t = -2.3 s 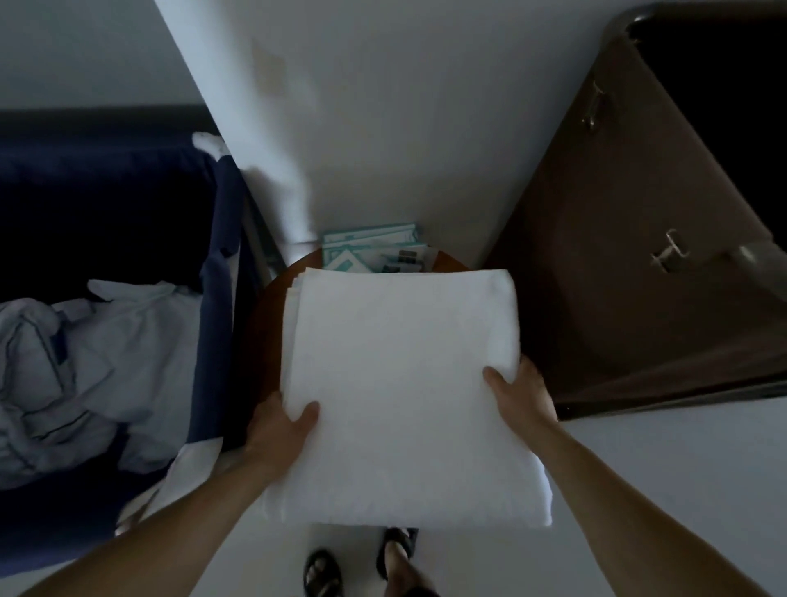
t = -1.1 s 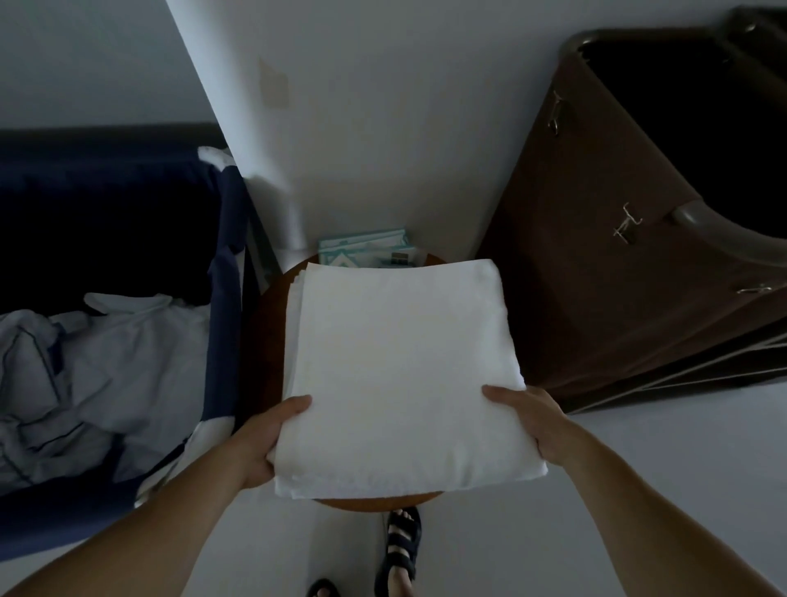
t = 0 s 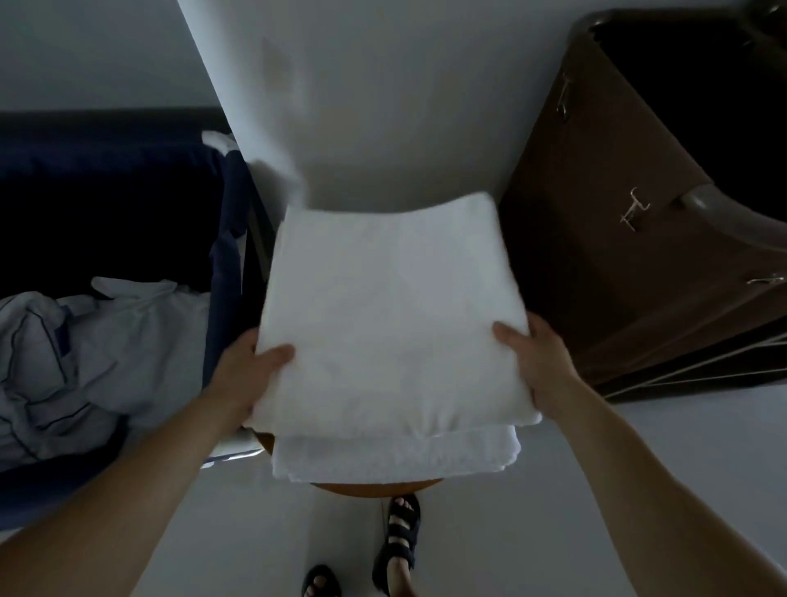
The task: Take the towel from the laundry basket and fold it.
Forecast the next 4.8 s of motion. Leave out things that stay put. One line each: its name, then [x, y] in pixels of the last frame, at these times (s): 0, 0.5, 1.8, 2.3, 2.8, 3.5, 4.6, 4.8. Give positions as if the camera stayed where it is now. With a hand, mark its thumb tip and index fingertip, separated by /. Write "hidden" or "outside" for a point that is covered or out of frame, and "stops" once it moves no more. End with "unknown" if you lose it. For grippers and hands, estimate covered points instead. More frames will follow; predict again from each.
folded white towel: [393, 320] [390, 345] [390, 325] stops
loose white towel: [145, 357] [145, 357] [145, 357] [145, 357] [145, 357] [202, 355] outside outside
left hand: [292, 351]/[285, 338] [305, 389]/[284, 390] [349, 415]/[334, 372] [235, 296]/[206, 255] [2, 321]/outside [124, 365]/[128, 354] outside outside
right hand: [490, 328]/[501, 314] [467, 346]/[489, 344] [430, 405]/[447, 364] [297, 323]/[315, 278] [77, 320]/[100, 273] [185, 427]/[194, 393] [53, 262]/[45, 236] [27, 250]/[14, 223]

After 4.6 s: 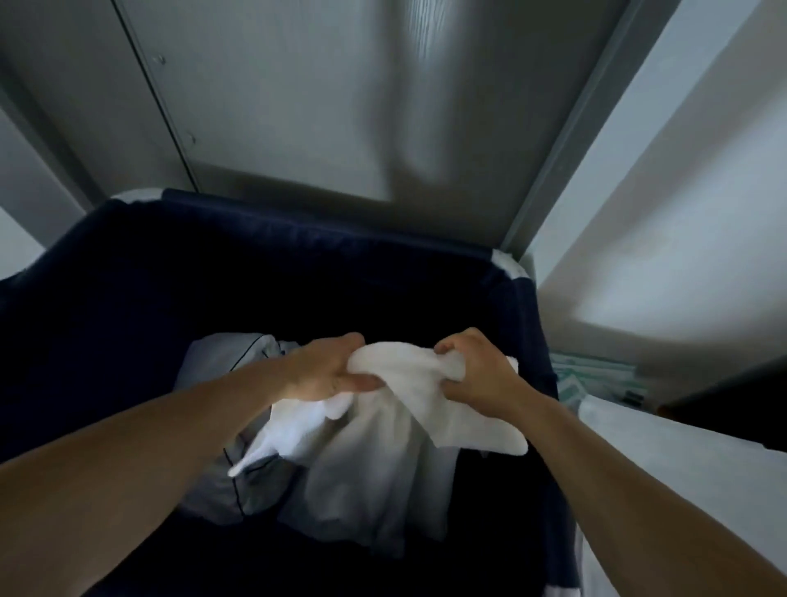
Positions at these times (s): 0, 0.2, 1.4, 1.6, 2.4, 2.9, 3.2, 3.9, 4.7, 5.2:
loose white towel: [381, 431] [393, 433] outside outside outside outside outside outside outside outside
left hand: [382, 379]/[360, 365] [401, 324]/[381, 334] outside outside outside outside unknown
right hand: [439, 385]/[432, 356] [451, 383]/[452, 358] outside unknown

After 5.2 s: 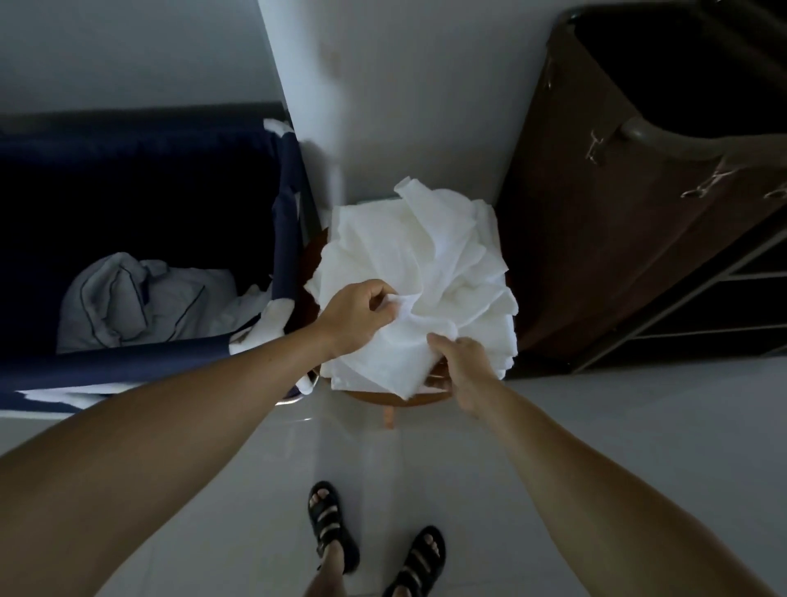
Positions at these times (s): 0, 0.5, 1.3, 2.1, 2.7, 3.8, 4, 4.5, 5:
loose white towel: [418, 283] [387, 265] [365, 237] [345, 236] [389, 172] [424, 66] [439, 43] [417, 95] [403, 76]
left hand: [398, 304]/[393, 307] [379, 231]/[375, 210] [335, 129]/[338, 114] [285, 16]/outside outside [365, 35]/[360, 45] [365, 12]/[366, 36] outside outside
right hand: [430, 339]/[429, 346] [405, 202]/[394, 202] [354, 149]/[367, 129] [387, 222]/[402, 214] outside/[392, 8] outside outside outside outside

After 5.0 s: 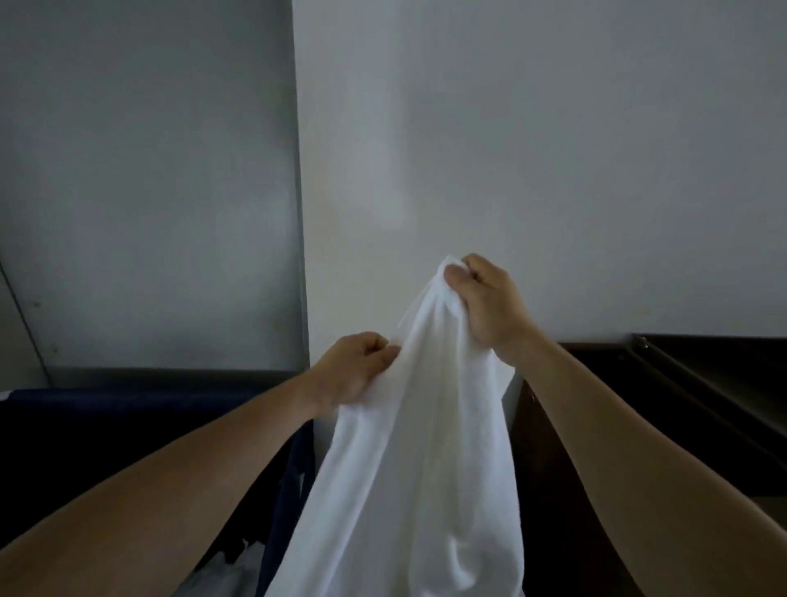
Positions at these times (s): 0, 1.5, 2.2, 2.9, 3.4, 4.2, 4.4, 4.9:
loose white towel: [424, 462] [417, 462] [449, 453] [464, 429] [466, 426] [447, 478] [445, 483] [450, 455]
left hand: [397, 348]/[391, 368] [427, 309]/[421, 323] [384, 316]/[386, 335] [375, 366]/[375, 379] [348, 342]/[346, 354] [408, 334]/[430, 355] [423, 349]/[435, 362] [390, 305]/[393, 311]
right hand: [446, 271]/[472, 290] [434, 316]/[453, 332] [486, 299]/[475, 310] [542, 253]/[551, 272] [555, 275]/[556, 294] [440, 341]/[418, 332] [436, 355]/[405, 343] [423, 387]/[428, 377]

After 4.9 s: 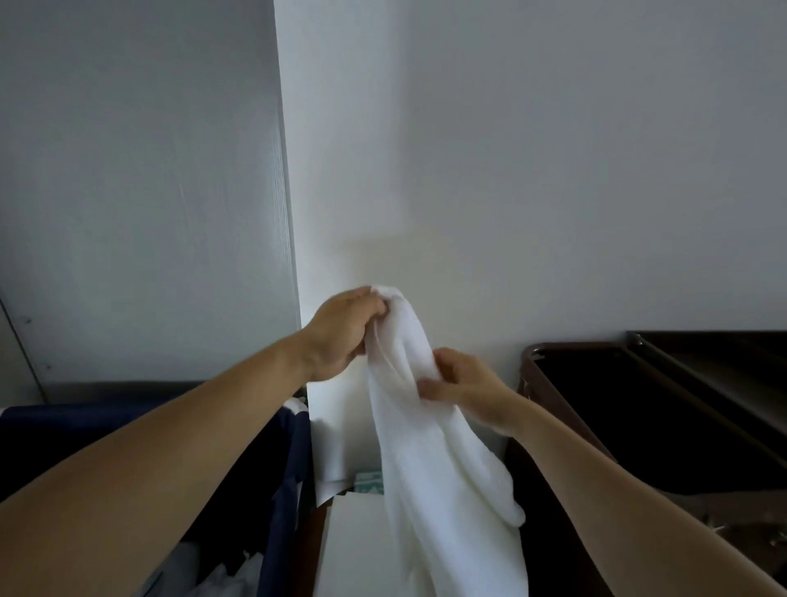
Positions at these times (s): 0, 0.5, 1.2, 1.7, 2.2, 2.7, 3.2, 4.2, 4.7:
loose white towel: [443, 462] [409, 407] [425, 442] [431, 387] [399, 419] [420, 437] [413, 447] [411, 464] [434, 491]
left hand: [379, 312]/[381, 318] [355, 236]/[353, 239] [377, 257]/[388, 282] [304, 213]/[316, 230] [276, 249]/[288, 259] [309, 231]/[320, 248] [308, 234]/[316, 245] [302, 246]/[310, 254] [403, 342]/[437, 344]
right hand: [414, 393]/[420, 383] [429, 305]/[455, 296] [433, 369]/[447, 388] [453, 297]/[478, 310] [460, 336]/[510, 343] [504, 396]/[536, 417] [515, 418]/[524, 441] [527, 410]/[523, 408] [450, 357]/[434, 350]

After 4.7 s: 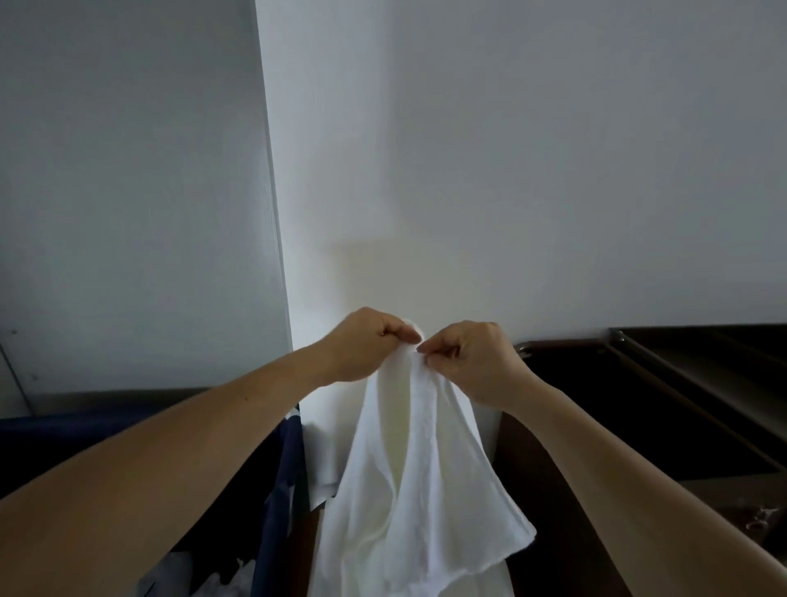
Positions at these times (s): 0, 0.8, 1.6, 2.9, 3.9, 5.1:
loose white towel: [418, 486] [386, 453] [386, 475] [407, 443] [398, 452] [409, 492]
left hand: [387, 342]/[420, 344] [390, 266]/[375, 283] [320, 297]/[305, 328] [318, 291]/[301, 320] [314, 307]/[303, 335] [424, 346]/[424, 350]
right hand: [432, 356]/[417, 350] [425, 415]/[432, 408] [509, 431]/[505, 422] [581, 347]/[590, 358] [562, 362]/[558, 367] [450, 339]/[439, 336]

